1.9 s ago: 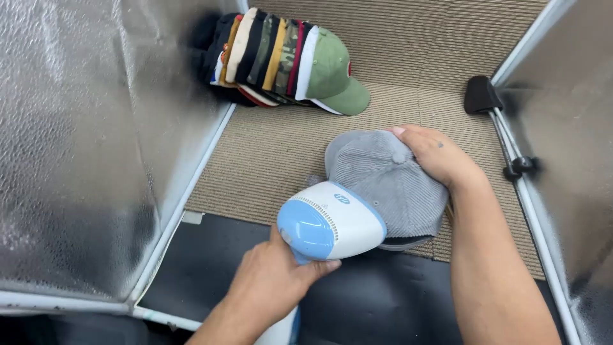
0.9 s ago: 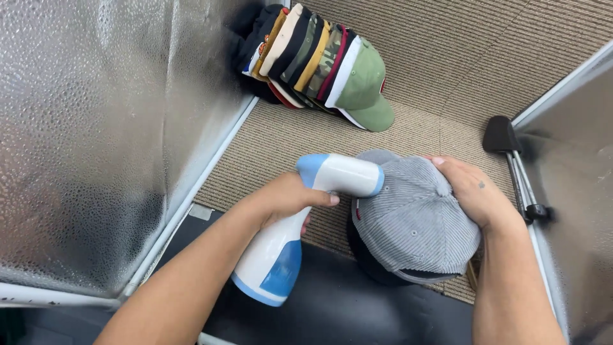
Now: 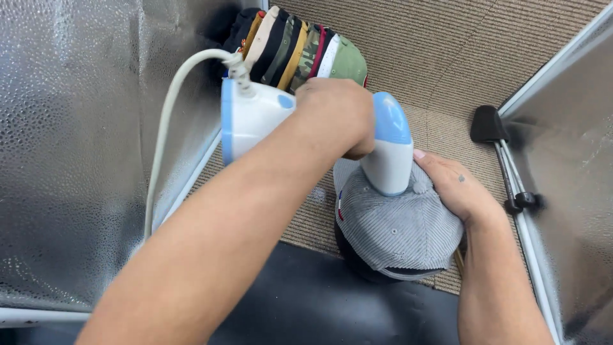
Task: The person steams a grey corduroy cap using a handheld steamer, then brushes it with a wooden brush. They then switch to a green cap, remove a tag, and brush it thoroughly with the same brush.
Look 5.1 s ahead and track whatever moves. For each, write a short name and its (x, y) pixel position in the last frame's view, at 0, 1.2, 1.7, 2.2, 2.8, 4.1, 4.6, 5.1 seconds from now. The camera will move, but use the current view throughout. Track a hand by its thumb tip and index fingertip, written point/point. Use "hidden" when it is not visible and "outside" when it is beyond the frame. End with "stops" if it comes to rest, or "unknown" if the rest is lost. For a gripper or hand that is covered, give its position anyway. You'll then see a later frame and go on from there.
white and blue handheld steamer: (316, 125) (263, 236) (274, 272) (312, 298) (329, 304) (300, 160) (294, 204) (364, 219)
grey corduroy cap: (399, 218) (401, 213) (400, 212) (401, 213) (401, 212) (399, 215) (406, 214) (391, 173)
left hand: (343, 133)/(343, 128) (309, 222)/(293, 214) (313, 255)/(302, 253) (337, 266)/(329, 276) (353, 300)/(346, 306) (354, 160)/(327, 134) (322, 209)/(309, 186) (400, 220)/(408, 223)

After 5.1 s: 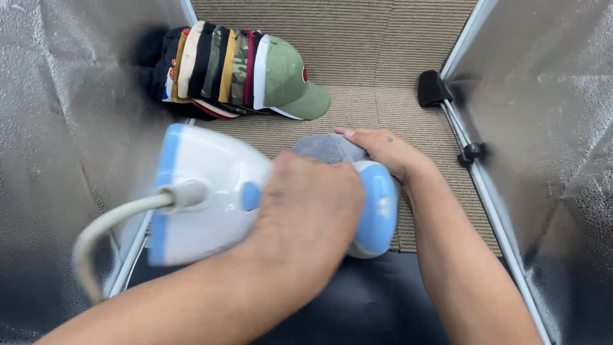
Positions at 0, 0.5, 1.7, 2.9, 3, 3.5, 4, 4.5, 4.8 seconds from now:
white and blue handheld steamer: (273, 199) (221, 223) (170, 142) (156, 150) stops
grey corduroy cap: (330, 153) (357, 186) (346, 188) (346, 188) (346, 188) (333, 189) (347, 189) (343, 196) (336, 197)
wooden bristle brush: (397, 224) (397, 224) (397, 224) (489, 207) (443, 210) (288, 187) (388, 110) (404, 177) (378, 248)
black cylindrical hat form: (337, 243) (337, 243) (337, 243) (337, 243) (337, 243) (337, 243) (337, 243) (320, 240) (320, 244)
left hand: (328, 195)/(339, 196) (269, 204)/(274, 199) (182, 138)/(151, 140) (184, 175)/(130, 168) (242, 212)/(213, 195) (321, 241)/(302, 208) (357, 281)/(311, 246) (321, 222)/(279, 199) (295, 142)/(296, 142)
right hand: (346, 133)/(335, 130) (352, 133)/(338, 130) (419, 168)/(425, 162) (544, 190)/(502, 176) (485, 189)/(461, 184) (334, 200)/(341, 173) (419, 89)/(393, 88) (431, 151)/(420, 139) (404, 237)/(399, 205)

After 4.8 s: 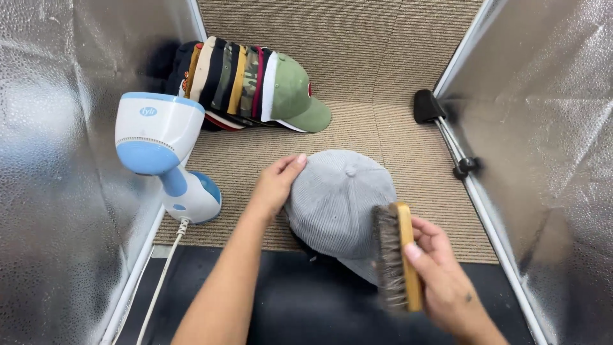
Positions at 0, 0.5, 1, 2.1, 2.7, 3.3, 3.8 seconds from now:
grey corduroy cap: (341, 211) (352, 213) (350, 216) (343, 253) (340, 301) (341, 291) (340, 290)
wooden bristle brush: (397, 257) (373, 123) (362, 148) (398, 204) (412, 282) (361, 238) (406, 245)
left hand: (305, 158)/(303, 158) (362, 234)/(344, 205) (359, 238)/(342, 209) (309, 241)/(275, 206) (293, 269)/(277, 234) (291, 258)/(280, 224) (289, 260)/(279, 226)
right hand: (412, 247)/(404, 218) (376, 132)/(376, 118) (357, 144)/(358, 142) (408, 189)/(393, 182) (429, 270)/(424, 249) (366, 233)/(359, 211) (406, 226)/(398, 218)

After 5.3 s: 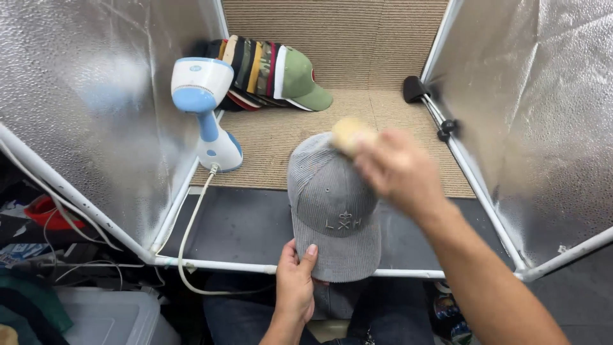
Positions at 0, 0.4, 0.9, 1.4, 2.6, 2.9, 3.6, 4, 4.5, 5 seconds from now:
grey corduroy cap: (334, 206) (335, 209) (335, 216) (339, 207) (342, 214) (341, 217) (336, 207) (334, 208) (338, 197) (337, 202)
wooden bristle brush: (356, 141) (296, 169) (298, 133) (299, 108) (326, 135) (324, 140) (400, 182) (402, 181) (323, 231) (421, 233)
left hand: (311, 246)/(309, 238) (311, 245)/(310, 241) (311, 249)/(310, 246) (310, 248)/(311, 245) (312, 249)/(312, 247) (311, 251)/(311, 249) (308, 248)/(309, 242) (304, 245)/(304, 241) (304, 247)/(314, 246) (298, 246)/(306, 248)
right hand: (359, 160)/(358, 146) (312, 178)/(310, 172) (273, 137)/(284, 137) (291, 111)/(316, 111) (339, 136)/(336, 130) (334, 142)/(328, 135) (411, 173)/(400, 165) (418, 179)/(410, 162) (324, 250)/(322, 230) (423, 255)/(434, 227)

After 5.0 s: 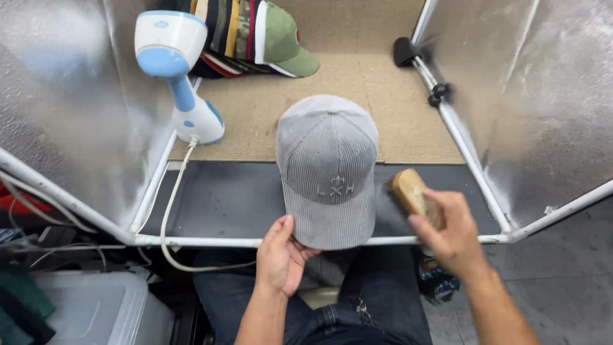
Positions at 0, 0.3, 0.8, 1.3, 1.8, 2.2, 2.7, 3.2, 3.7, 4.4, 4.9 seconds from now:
grey corduroy cap: (328, 172) (331, 179) (329, 179) (329, 185) (329, 179) (326, 178) (326, 178) (328, 178) (327, 179) (327, 172) (326, 115)
wooden bristle brush: (415, 199) (393, 204) (421, 167) (367, 97) (407, 149) (423, 138) (435, 141) (453, 120) stops
left hand: (288, 218)/(297, 220) (297, 219)/(304, 221) (295, 219)/(303, 221) (299, 221)/(307, 221) (298, 220)/(305, 221) (296, 220)/(303, 220) (291, 218)/(286, 213) (294, 136)/(275, 146) (289, 115)/(281, 131) (266, 147)/(266, 154) (301, 83)/(279, 106)
right hand: (415, 222)/(427, 194) (398, 228)/(399, 192) (424, 185)/(435, 154) (339, 138)/(356, 92) (406, 153)/(390, 147) (431, 135)/(423, 141) (443, 123)/(441, 127) (358, 123)/(365, 128) (360, 102)/(354, 124) (382, 127)/(370, 139) (356, 70)/(360, 89)

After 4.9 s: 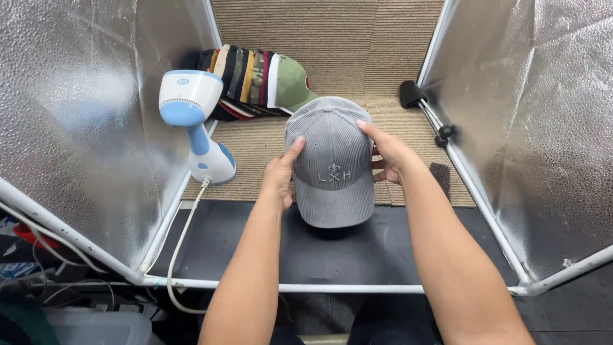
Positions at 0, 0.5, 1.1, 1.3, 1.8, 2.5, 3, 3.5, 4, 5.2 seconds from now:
grey corduroy cap: (330, 161) (333, 163) (336, 158) (336, 156) (338, 159) (343, 157) (342, 204) (341, 216) (335, 236) (343, 251)
left hand: (305, 134)/(287, 151) (307, 134)/(294, 152) (307, 120)/(284, 136) (302, 114)/(287, 128) (309, 110)/(289, 135) (312, 124)/(294, 117) (343, 216)/(328, 166) (339, 215)/(338, 201) (325, 177)/(326, 171) (283, 224)/(294, 221)
right hand: (358, 121)/(364, 135) (355, 128)/(365, 134) (358, 116)/(366, 125) (363, 108)/(370, 116) (359, 120)/(369, 115) (374, 102)/(376, 94) (388, 167)/(393, 156) (385, 182)/(391, 167) (372, 195)/(366, 180) (399, 225)/(382, 216)

